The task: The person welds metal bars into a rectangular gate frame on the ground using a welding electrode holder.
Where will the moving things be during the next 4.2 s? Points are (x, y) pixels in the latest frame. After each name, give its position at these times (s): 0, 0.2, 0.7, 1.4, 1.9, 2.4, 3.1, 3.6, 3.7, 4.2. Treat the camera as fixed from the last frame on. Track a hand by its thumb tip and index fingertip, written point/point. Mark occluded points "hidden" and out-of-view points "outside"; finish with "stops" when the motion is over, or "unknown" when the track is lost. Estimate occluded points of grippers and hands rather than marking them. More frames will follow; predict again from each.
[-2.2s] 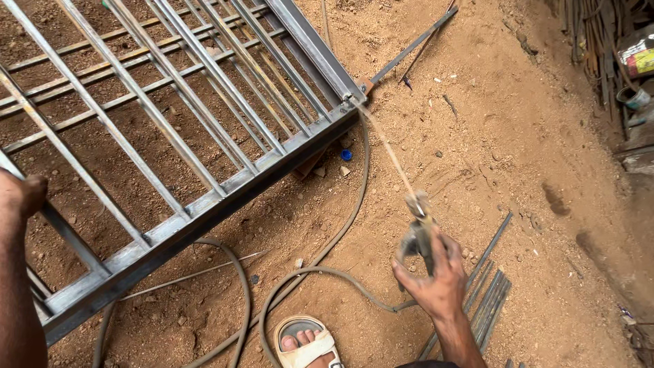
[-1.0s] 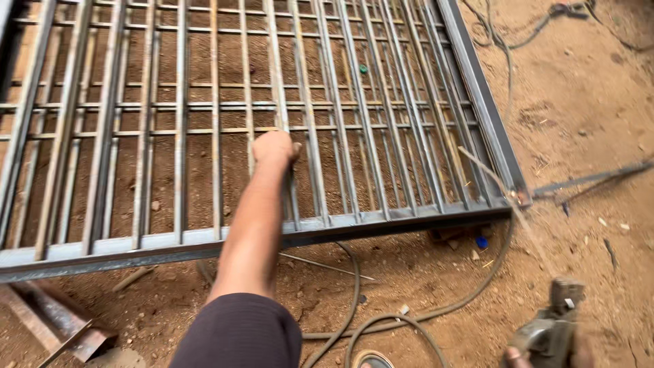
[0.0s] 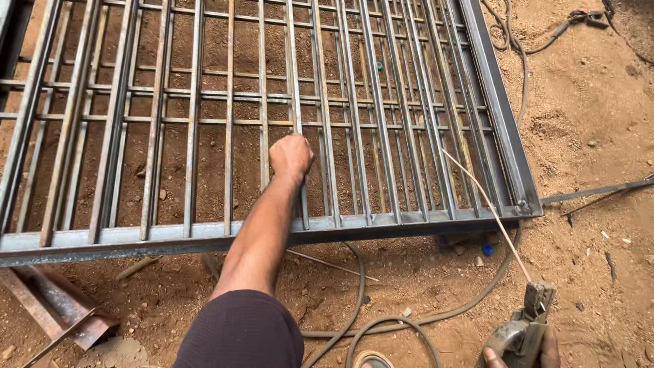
welding electrode holder with rod: (528, 327) (530, 328) (533, 325) (526, 337) (516, 348) (504, 345) (491, 337) (492, 332) stops
left hand: (301, 142)/(297, 152) (304, 141)/(298, 148) (309, 131)/(300, 135) (307, 132)/(299, 131) (310, 132)/(297, 136) (307, 132)/(295, 136) (304, 133)/(293, 135) stops
right hand: (492, 339)/(518, 310) (493, 343)/(521, 313) (504, 355)/(545, 316) outside/(533, 322) outside/(533, 328) outside/(519, 328) outside/(506, 318) outside/(506, 315) outside/(506, 314) outside/(508, 313)

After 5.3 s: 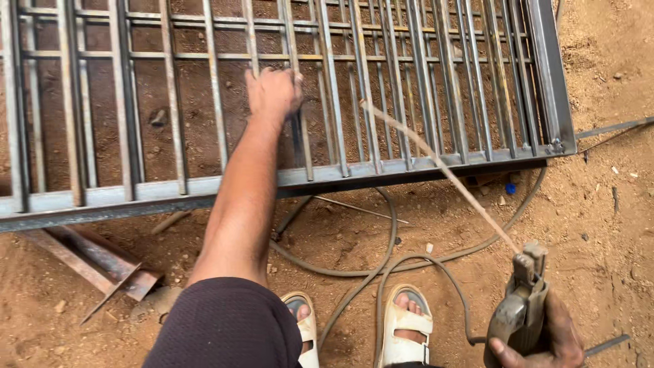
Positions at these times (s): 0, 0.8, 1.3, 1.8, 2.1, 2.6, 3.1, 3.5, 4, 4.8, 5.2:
welding electrode holder with rod: (522, 304) (491, 298) (486, 301) (478, 295) (484, 293) (478, 292) (479, 288) (478, 288) (481, 284) (474, 276) (477, 276)
left hand: (297, 77)/(288, 77) (301, 83)/(289, 76) (297, 75)/(286, 67) (294, 76)/(282, 69) (294, 77)/(282, 70) (293, 75)/(282, 73) (293, 75)/(283, 71) (292, 73)/(281, 74) (291, 74)/(280, 72) (267, 68)/(247, 63) (274, 88)/(258, 102)
right hand: (495, 333)/(540, 284) (510, 298)/(497, 281) (472, 339)/(506, 286) (467, 333)/(496, 280) (473, 329)/(502, 279) (469, 329)/(492, 274) (474, 328)/(495, 273) (475, 329)/(494, 272) (482, 325)/(495, 267) (466, 311)/(493, 260) (484, 299)/(489, 261)

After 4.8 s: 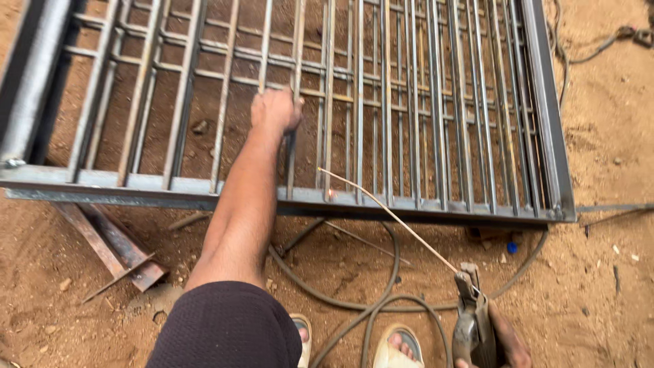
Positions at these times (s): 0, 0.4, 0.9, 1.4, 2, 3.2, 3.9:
left hand: (303, 101)/(285, 94) (306, 118)/(289, 128) (307, 106)/(293, 112) (308, 106)/(298, 112) (306, 104)/(295, 109) stops
right hand: (463, 353)/(492, 304) (480, 344)/(487, 306) (487, 350)/(501, 307) (475, 356)/(499, 299) (467, 350)/(491, 295) (465, 347)/(482, 292) (466, 347)/(480, 290)

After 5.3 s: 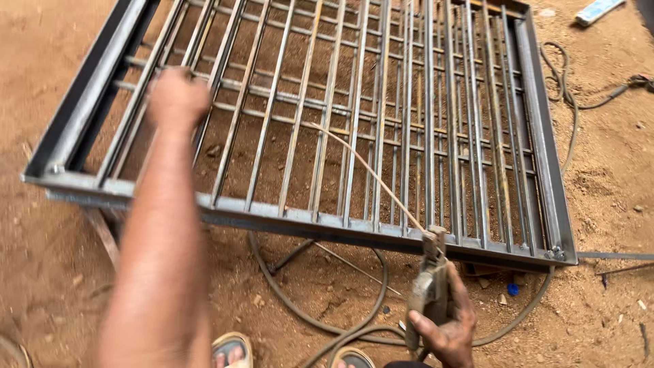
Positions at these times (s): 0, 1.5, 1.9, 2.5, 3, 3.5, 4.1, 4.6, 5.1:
welding electrode holder with rod: (431, 283) (429, 332) (448, 306) (436, 321) (434, 321) (428, 319) stops
left hand: (207, 85)/(195, 70) (275, 122)/(271, 120) (296, 129)/(283, 137) (292, 122)/(282, 133) (293, 121)/(282, 133) (293, 122)/(284, 132) stops
right hand: (416, 313)/(448, 264) (398, 361)/(449, 316) (429, 342)/(471, 287) (424, 359)/(454, 299) (421, 357)/(450, 300) (416, 356)/(444, 298) stops

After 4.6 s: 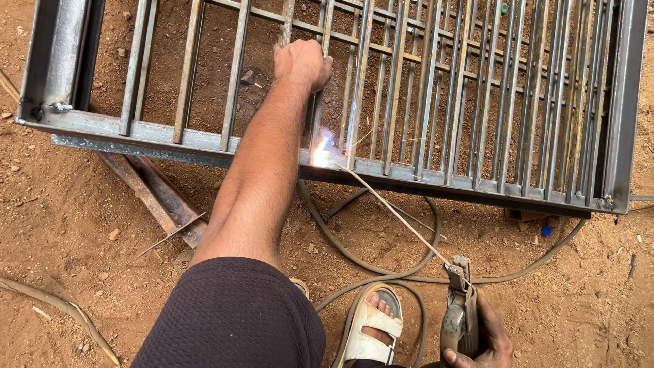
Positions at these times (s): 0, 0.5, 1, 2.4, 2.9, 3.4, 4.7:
welding electrode holder with rod: (460, 312) (459, 312) (467, 305) (458, 297) (453, 294) (445, 288) (438, 288)
left hand: (329, 60)/(313, 68) (328, 60)/(313, 67) (317, 20)/(303, 0) (300, 52)/(282, 62) (304, 51)/(282, 62) (302, 50)/(282, 59) (296, 49)/(280, 52)
right hand: (447, 344)/(477, 293) (446, 345)/(476, 294) (454, 341)/(486, 287) (441, 332)/(480, 278) (438, 330)/(475, 274) (430, 322)/(466, 268) (429, 325)/(455, 269)

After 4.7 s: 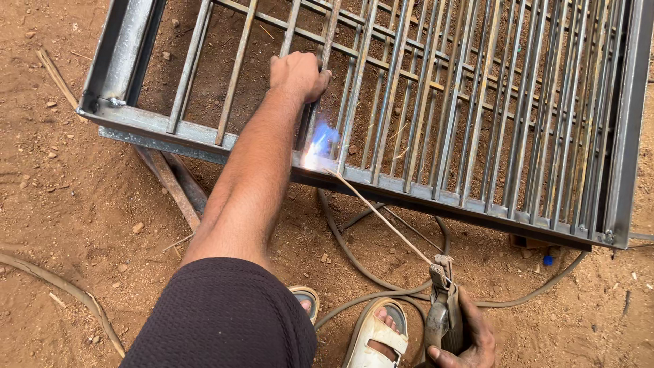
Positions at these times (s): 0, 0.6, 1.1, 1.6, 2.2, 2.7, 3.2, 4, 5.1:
welding electrode holder with rod: (443, 309) (423, 308) (424, 289) (414, 298) (435, 305) (380, 335) (361, 337) (385, 308) (374, 305)
left hand: (329, 77)/(313, 77) (318, 76)/(305, 75) (309, 28)/(288, 13) outside (201, 69)/(201, 48) (219, 67)/(220, 55) (231, 72)/(230, 57) (259, 65)/(247, 62) (255, 52)/(244, 53)
right hand: (434, 344)/(461, 291) (415, 345)/(439, 288) (413, 324)/(435, 273) (399, 326)/(429, 280) (408, 316)/(466, 284) (342, 361)/(415, 329) outside/(397, 329) (359, 348)/(413, 291) (358, 345)/(398, 281)

